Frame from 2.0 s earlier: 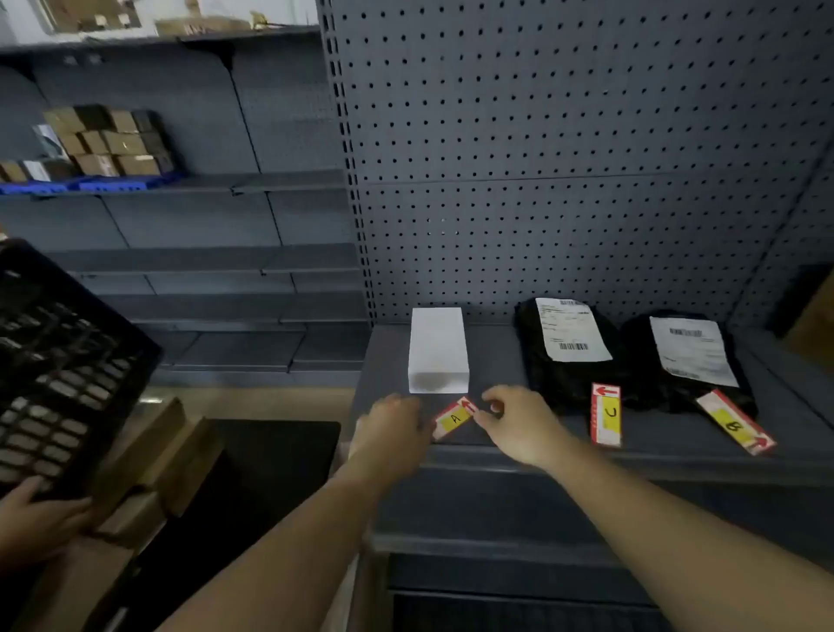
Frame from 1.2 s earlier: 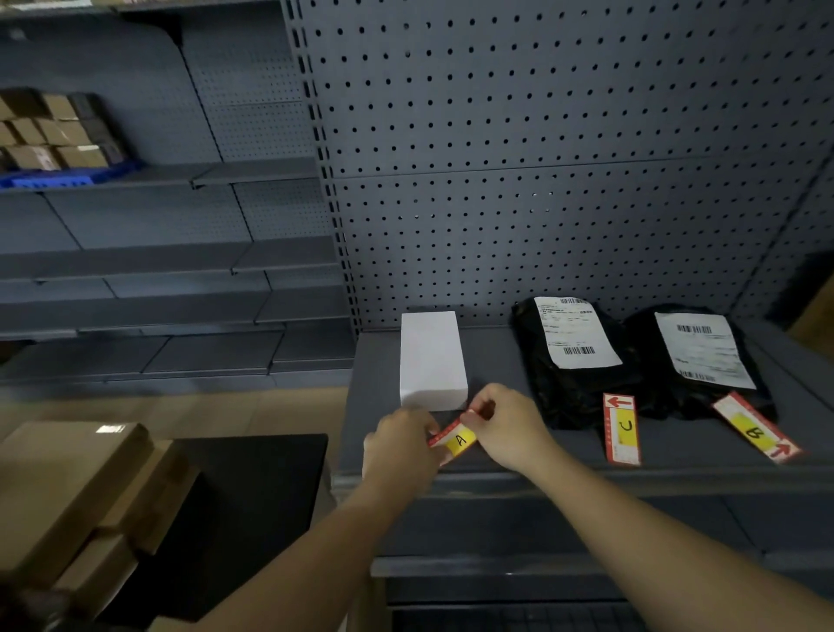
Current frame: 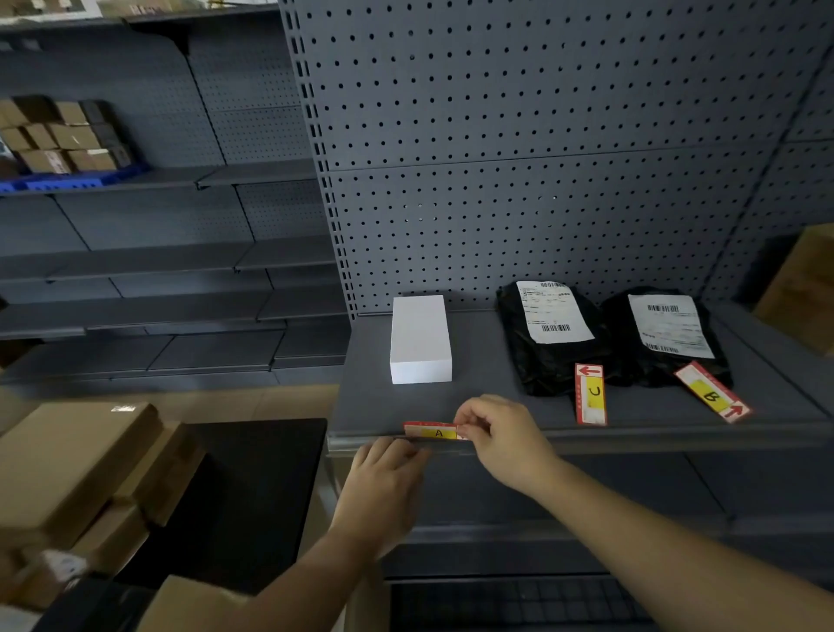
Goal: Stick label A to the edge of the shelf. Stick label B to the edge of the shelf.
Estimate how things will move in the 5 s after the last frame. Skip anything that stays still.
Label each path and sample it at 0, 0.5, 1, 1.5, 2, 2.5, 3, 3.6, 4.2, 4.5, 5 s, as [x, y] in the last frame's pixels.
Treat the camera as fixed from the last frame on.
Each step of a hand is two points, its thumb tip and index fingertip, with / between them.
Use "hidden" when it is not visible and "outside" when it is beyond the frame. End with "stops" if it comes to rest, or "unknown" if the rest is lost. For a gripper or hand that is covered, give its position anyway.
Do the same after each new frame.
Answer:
red and yellow label A: [437, 431] [435, 444] [433, 446] [453, 441] [438, 447] stops
red and yellow label C: [590, 394] [590, 394] [590, 394] [590, 394] [589, 394] [584, 398] [594, 400] [734, 392] [762, 432] stops
left hand: [419, 484]/[431, 454] [418, 480]/[432, 455] [415, 482]/[434, 452] [457, 466]/[465, 450] [614, 465]/[620, 434] [610, 468]/[623, 435] [612, 472]/[624, 437] [707, 485]/[707, 443] [735, 504]/[745, 442] stops
right hand: [463, 426]/[457, 431] [473, 439]/[460, 448] [482, 449]/[458, 449] [540, 437]/[528, 430] [610, 380]/[584, 350] [590, 377]/[569, 359] [601, 378]/[596, 376] [766, 387]/[761, 385] [782, 420]/[763, 418] [791, 432]/[777, 439] [795, 435]/[778, 442]

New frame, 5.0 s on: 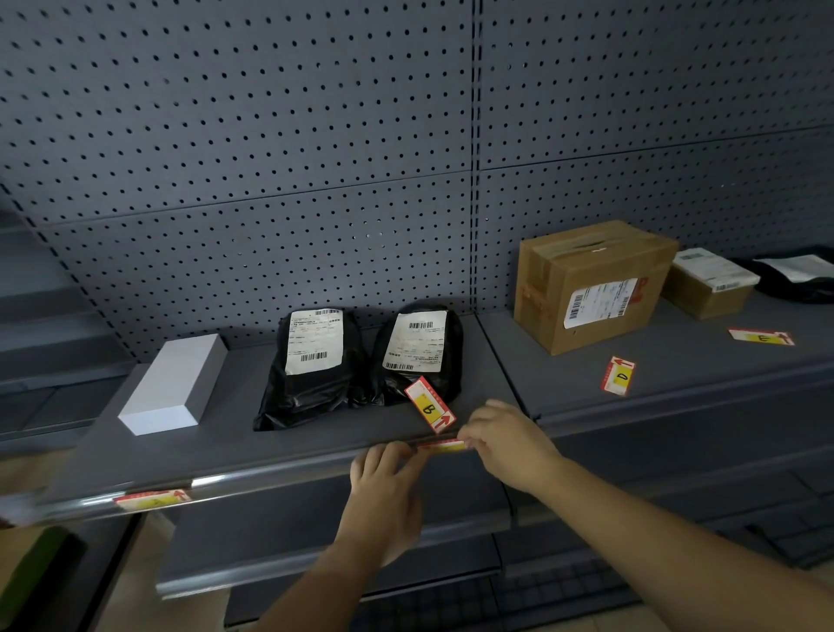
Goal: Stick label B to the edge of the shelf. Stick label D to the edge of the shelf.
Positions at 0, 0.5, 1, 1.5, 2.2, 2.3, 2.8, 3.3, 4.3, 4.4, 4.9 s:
red and yellow label B: [430, 405] [431, 404] [395, 403] [315, 449] [316, 470] [315, 469] [314, 469] [314, 469] [331, 467] stops
left hand: [414, 515]/[430, 455] [391, 502]/[402, 450] [305, 523]/[313, 468] [279, 524]/[294, 478] [280, 524]/[293, 472] [281, 524]/[294, 473] [284, 531]/[294, 476] [296, 511]/[296, 474] [629, 373]/[616, 384] [627, 374]/[611, 382] [624, 378]/[611, 372]
right hand: [477, 439]/[467, 447] [437, 403]/[446, 394] [413, 413]/[408, 407] [333, 444]/[319, 443] [328, 456]/[315, 459] [331, 458]/[317, 461] [341, 463]/[318, 461] [340, 463]/[325, 453] [649, 365]/[641, 351] [640, 367]/[634, 350] [627, 374]/[615, 349]

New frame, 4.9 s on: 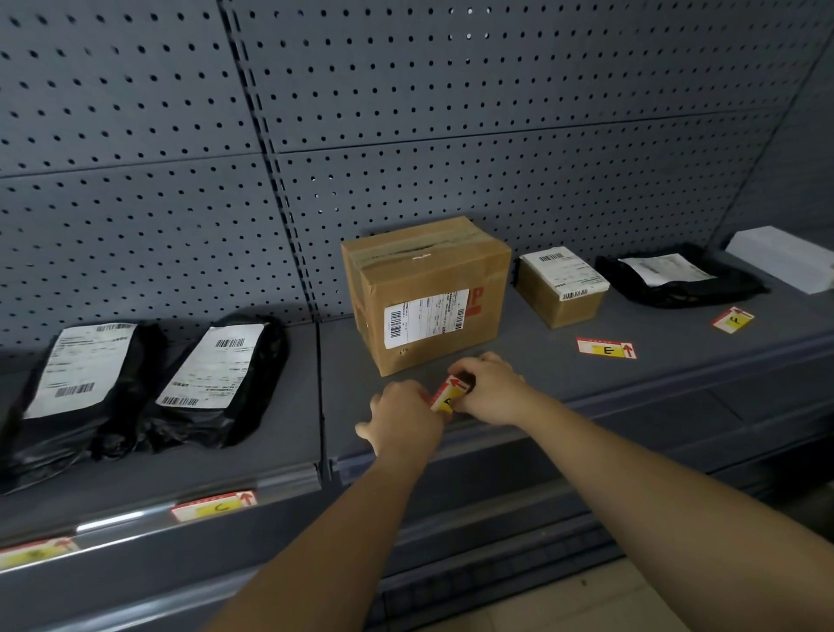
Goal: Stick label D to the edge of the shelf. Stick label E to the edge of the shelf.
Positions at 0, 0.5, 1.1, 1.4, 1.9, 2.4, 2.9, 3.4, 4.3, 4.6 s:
red and yellow label D: [448, 395] [466, 394] [481, 396] [480, 397] [467, 431] [467, 439] [468, 441] [455, 444] stops
red and yellow label E: [606, 348] [606, 348] [606, 348] [606, 348] [606, 348] [606, 348] [606, 348] [605, 349] [637, 354] [647, 364]
left hand: [443, 409]/[432, 401] [453, 405]/[442, 398] [455, 461]/[451, 439] [440, 457]/[454, 432] [444, 461]/[451, 448] [448, 458]/[449, 447] [462, 451]/[455, 443] [603, 351]/[591, 336] [636, 389]/[633, 378] [635, 406]/[627, 390]
right hand: [449, 402]/[446, 370] [481, 380]/[478, 373] [515, 392]/[511, 386] [515, 393]/[511, 388] [497, 420]/[491, 417] [498, 430]/[492, 431] [543, 415]/[533, 405] [640, 348]/[636, 344] [670, 340]/[666, 342] [680, 352]/[677, 353]

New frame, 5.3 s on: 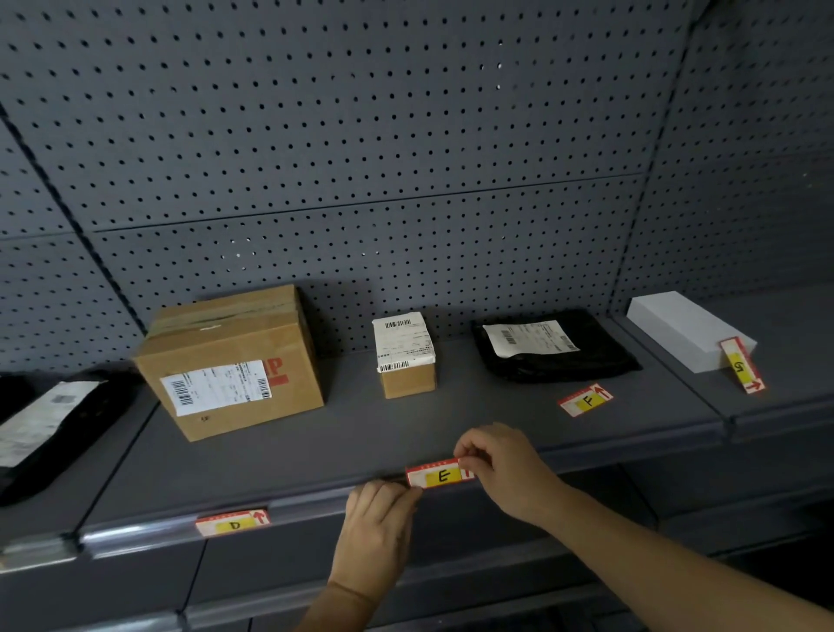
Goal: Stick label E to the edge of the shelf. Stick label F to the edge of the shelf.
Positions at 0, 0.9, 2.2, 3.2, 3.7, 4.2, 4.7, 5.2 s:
red and yellow label E: [440, 474] [432, 486] [420, 488] stops
red and yellow label F: [585, 399] [585, 399] [584, 401] [618, 414] [613, 444] [605, 452] [602, 454] [577, 461]
left hand: [411, 509]/[418, 492] [403, 512]/[412, 492] [577, 394]/[576, 390] [597, 465]/[611, 442] [606, 476]/[625, 455] [603, 467]/[609, 447] [610, 469]/[614, 450] [732, 411]/[728, 391]
right hand: [459, 460]/[457, 463] [463, 480]/[451, 478] [609, 392]/[609, 380] [666, 410]/[668, 403] [662, 429]/[668, 432] [654, 437]/[656, 440] [659, 440]/[654, 441] [764, 394]/[766, 388]

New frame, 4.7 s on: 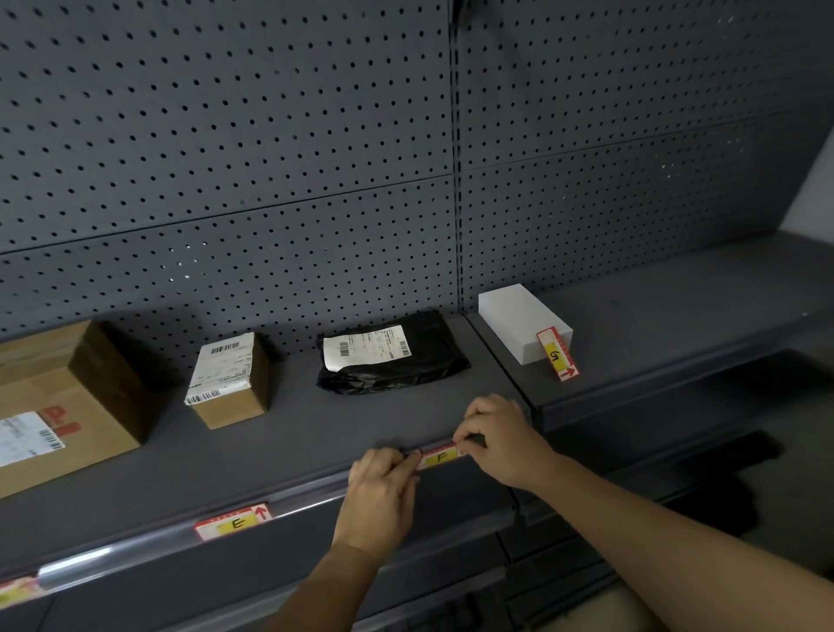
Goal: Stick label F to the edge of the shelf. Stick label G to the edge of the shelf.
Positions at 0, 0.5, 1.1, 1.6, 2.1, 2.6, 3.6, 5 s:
red and yellow label F: [439, 456] [422, 463] stops
red and yellow label G: [556, 353] [555, 354] [550, 355] [556, 350] [583, 389] [577, 407] stops
left hand: [413, 478]/[418, 457] [520, 406]/[518, 387] [563, 422]/[571, 401] [555, 421]/[573, 403] [564, 443]/[571, 415] [561, 443]/[575, 416] [564, 411]/[564, 406] [560, 415]/[567, 413]
right hand: [456, 443]/[454, 444] [553, 385]/[556, 378] [561, 362]/[574, 365] [575, 356]/[578, 358] [616, 371]/[608, 373] [616, 394]/[604, 397] [615, 395]/[611, 391] [612, 390]/[612, 395]

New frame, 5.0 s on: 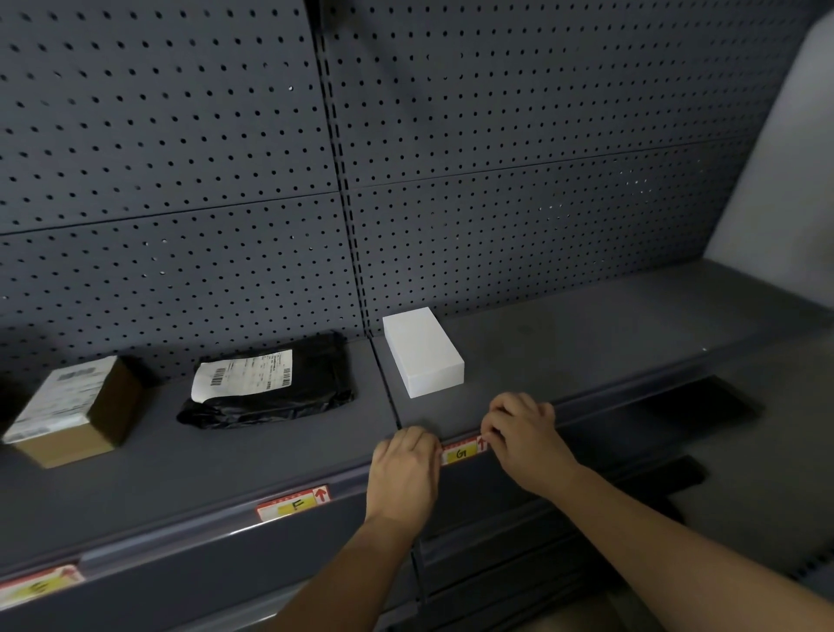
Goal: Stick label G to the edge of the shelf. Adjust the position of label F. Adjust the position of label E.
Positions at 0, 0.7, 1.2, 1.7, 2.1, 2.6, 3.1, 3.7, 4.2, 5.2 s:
red and yellow label E: [38, 586] [38, 586] [38, 586] [38, 586] [38, 586] [38, 586] [38, 586] [38, 586] [47, 582] [54, 580]
red and yellow label F: [293, 503] [293, 503] [295, 504] [292, 505] [264, 514] [263, 515] [263, 514] [248, 521] [226, 526] [226, 526]
left hand: [432, 458]/[438, 457] [426, 452]/[428, 447] [253, 512]/[256, 508] [251, 513]/[254, 516] [221, 522]/[225, 521] [223, 527]/[228, 520] [222, 526]/[228, 522] [199, 535]/[209, 527] outside outside
right hand: [487, 432]/[487, 438] [475, 438]/[475, 432] [312, 492]/[314, 485] [321, 493]/[317, 495] [293, 499]/[291, 507] [294, 502]/[293, 508] [295, 498]/[295, 505] [281, 507]/[279, 505] [32, 572]/[36, 559] [35, 573]/[42, 562]

